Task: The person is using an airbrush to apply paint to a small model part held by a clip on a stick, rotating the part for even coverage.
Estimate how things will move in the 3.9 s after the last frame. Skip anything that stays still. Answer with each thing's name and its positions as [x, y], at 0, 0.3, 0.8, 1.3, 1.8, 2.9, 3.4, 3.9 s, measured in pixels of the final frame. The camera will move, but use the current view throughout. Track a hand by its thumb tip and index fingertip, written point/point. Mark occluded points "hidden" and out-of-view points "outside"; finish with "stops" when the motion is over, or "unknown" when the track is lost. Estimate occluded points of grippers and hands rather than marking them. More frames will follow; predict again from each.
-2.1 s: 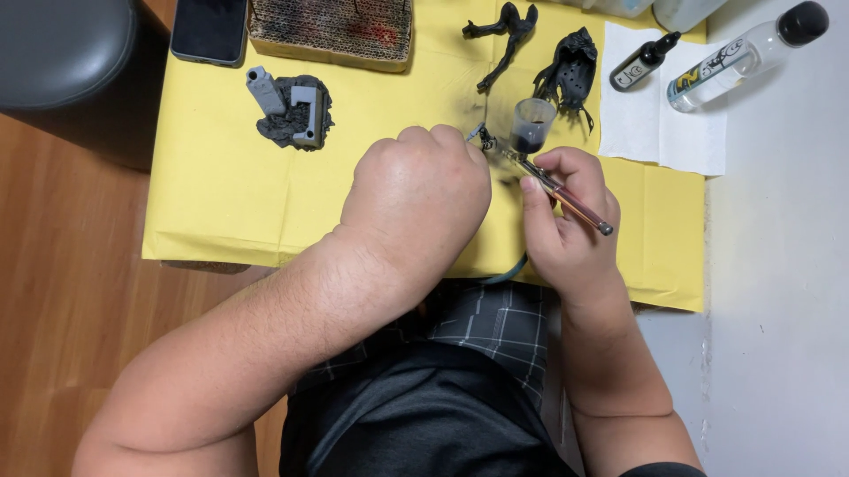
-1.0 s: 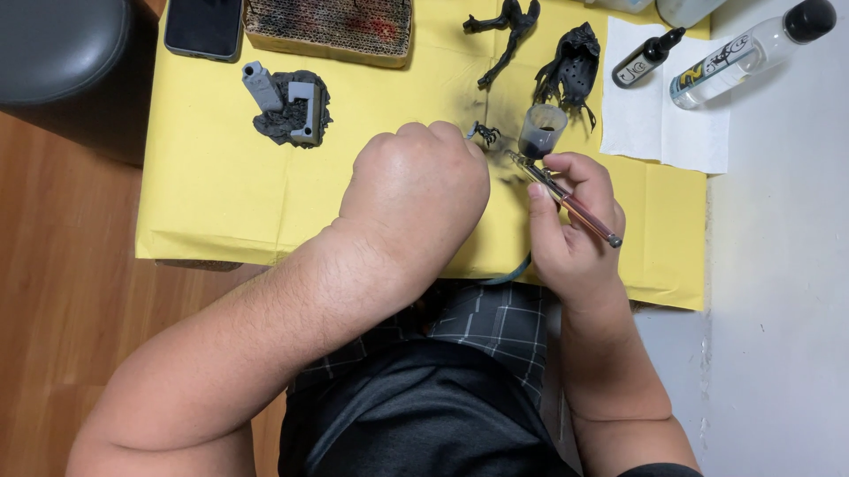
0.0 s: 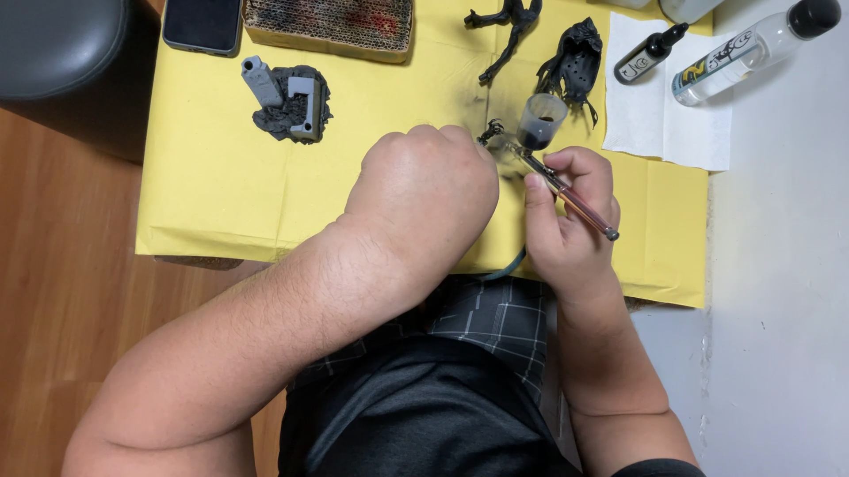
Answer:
clip stick with black claw part: [486, 135] [485, 138] [488, 142] [488, 146] [487, 150] [472, 163] stops
left hand: [445, 180]/[457, 185] [442, 184]/[455, 186] [445, 189]/[457, 191] [447, 193]/[456, 193] [448, 194]/[457, 194] [405, 171]/[405, 178] [408, 170]/[410, 176] [412, 173]/[414, 172]
right hand: [537, 178]/[554, 165] [541, 180]/[556, 162] [545, 174]/[560, 162] [540, 178]/[558, 164] [544, 170]/[560, 159] [555, 178]/[556, 161] [553, 179]/[560, 167] [545, 182]/[551, 172]

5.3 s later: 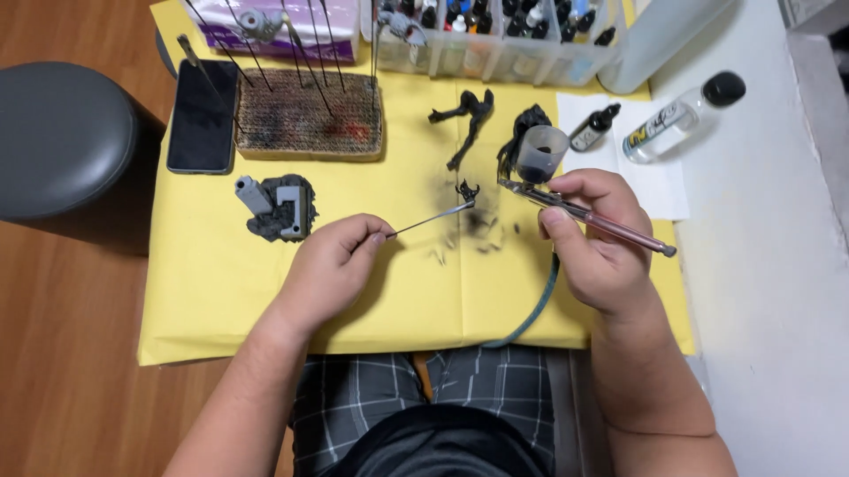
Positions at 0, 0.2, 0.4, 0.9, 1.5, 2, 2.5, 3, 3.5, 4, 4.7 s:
airbrush with red handle and paint cup: [568, 207] [556, 188] [539, 193] [524, 200] [520, 200] [527, 199] [509, 201] [507, 203] [515, 199] [522, 194] [540, 195]
clip stick with black claw part: [443, 213] [437, 207] [431, 201] [433, 203] [432, 202] [432, 203] [424, 204] [425, 207] [428, 205] [432, 207] [429, 198]
right hand: [550, 204]/[555, 181] [542, 187]/[543, 166] [526, 190]/[524, 170] [509, 192]/[506, 179] [511, 192]/[510, 184] [515, 192]/[517, 182] [487, 197]/[484, 186] [500, 195]/[502, 187] [502, 192]/[503, 176] [511, 190]/[514, 179] [526, 193]/[523, 177]

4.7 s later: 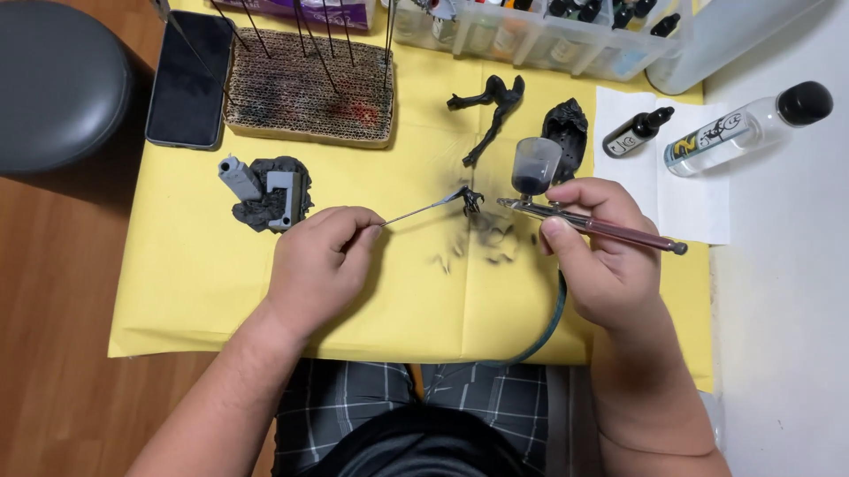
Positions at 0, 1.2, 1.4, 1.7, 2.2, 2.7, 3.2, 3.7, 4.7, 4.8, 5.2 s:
airbrush with red handle and paint cup: [568, 219] [563, 218] [557, 219] [562, 218] [558, 219] [558, 222] [525, 237] [525, 233] [521, 236] [517, 239] [551, 228]
clip stick with black claw part: [438, 204] [439, 207] [439, 207] [440, 207] [441, 209] [444, 208] [435, 216] [436, 216] [436, 216] [436, 216] [432, 222]
left hand: [371, 227]/[381, 224] [372, 225]/[381, 226] [372, 227]/[382, 228] [373, 226]/[382, 227] [373, 229]/[385, 228] [377, 241]/[379, 244] [386, 257]/[401, 267] [387, 256]/[404, 266] [380, 259]/[400, 267] [384, 257]/[402, 266] [367, 237]/[370, 248]
right hand: [551, 215]/[550, 196] [546, 218]/[549, 205] [542, 220]/[545, 208] [545, 219]/[549, 206] [545, 217]/[547, 205] [545, 216]/[546, 196] [505, 234]/[508, 214] [505, 231]/[514, 214] [502, 236]/[505, 214] [497, 237]/[499, 218] [530, 227]/[535, 203]

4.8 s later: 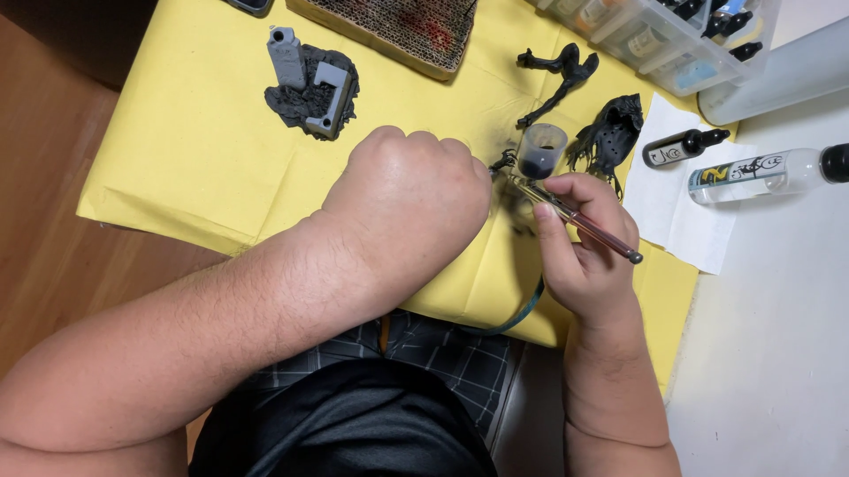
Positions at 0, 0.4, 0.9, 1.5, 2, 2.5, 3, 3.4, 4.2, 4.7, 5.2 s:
airbrush with red handle and paint cup: [566, 212] [609, 210] [608, 215] [612, 212] [593, 216] [578, 213] [573, 213] [590, 213] [618, 206] [605, 199] [634, 191]
clip stick with black claw part: [496, 166] [488, 170] [485, 168] [485, 160] [483, 161] [497, 167] [497, 170] [499, 166] [488, 156] [488, 162] [488, 149]
left hand: [427, 193]/[444, 207] [418, 166]/[412, 179] [413, 156]/[424, 164] [413, 150]/[419, 164] [414, 154]/[421, 165] [429, 177]/[428, 186] [428, 174]/[426, 188] [433, 169]/[429, 182] [418, 167]/[424, 177] [420, 170]/[425, 179] [444, 198]/[450, 214]
right hand: [547, 204]/[555, 186] [588, 203]/[601, 181] [589, 200]/[595, 183] [587, 195]/[591, 183] [575, 201]/[580, 189] [566, 202]/[568, 191] [563, 199]/[570, 196] [579, 197]/[585, 183] [604, 191]/[612, 170] [588, 189]/[593, 168] [620, 185]/[636, 165]

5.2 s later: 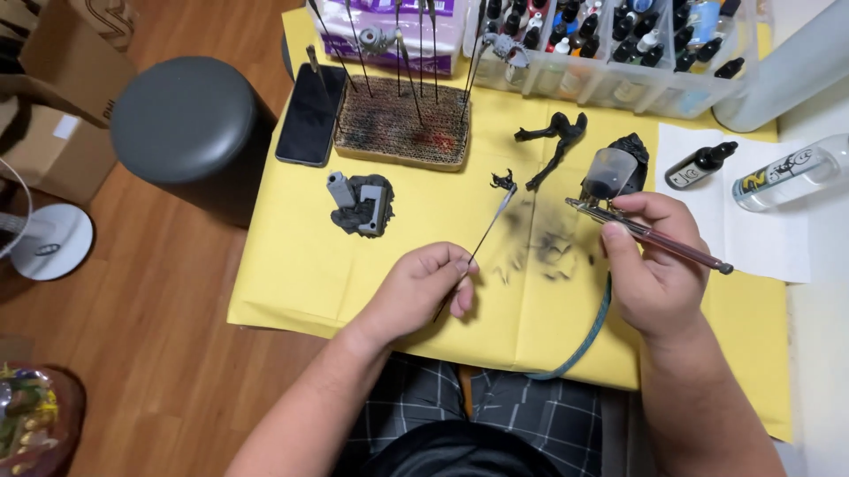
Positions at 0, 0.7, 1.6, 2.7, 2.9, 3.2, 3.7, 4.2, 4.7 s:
airbrush with red handle and paint cup: [629, 225] [630, 227] [639, 230] [600, 238] [610, 238] [606, 244] stops
clip stick with black claw part: [495, 219] [504, 263] [495, 244] [498, 230] [500, 228] [497, 226] [454, 220] [442, 105] [456, 98]
left hand: [468, 264]/[475, 276] [465, 288]/[480, 301] [449, 260]/[460, 265] [449, 263]/[450, 261] [447, 256]/[447, 264] [447, 263]/[448, 259] [432, 244]/[445, 245] [441, 134]/[443, 125] [453, 125]/[458, 117]
right hand: [613, 222]/[622, 202] [618, 219]/[620, 202] [626, 221]/[629, 203] [586, 226]/[586, 208] [595, 233]/[601, 215] [595, 229]/[597, 213] [598, 230]/[599, 212] [591, 231]/[592, 213] [590, 232]/[590, 218]

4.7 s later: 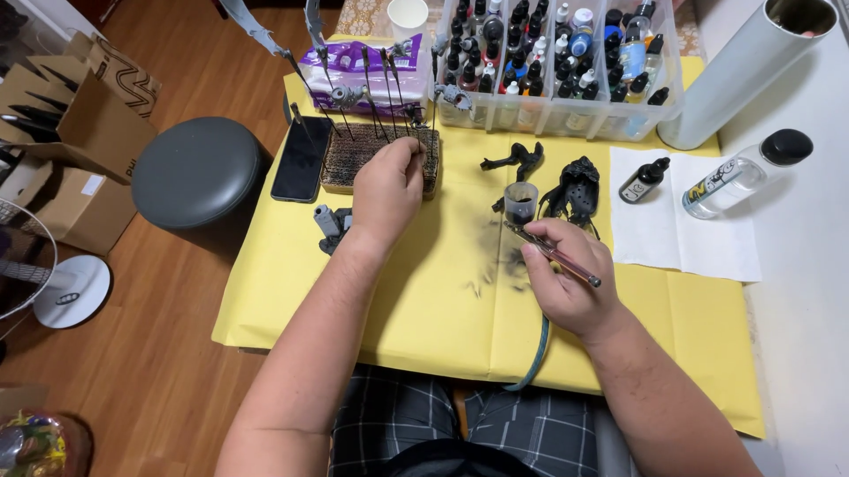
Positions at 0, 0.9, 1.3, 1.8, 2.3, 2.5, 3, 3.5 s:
clip stick with small grey part: [399, 90] [399, 90] [399, 90] [399, 90] [406, 91] [409, 94] [382, 77] [426, 233]
left hand: [417, 157]/[421, 150] [384, 154]/[374, 137] [373, 178]/[363, 158] [396, 158]/[401, 134] [401, 129]/[417, 115] [393, 132]/[413, 117] [379, 139]/[406, 110] [403, 277]/[417, 273]

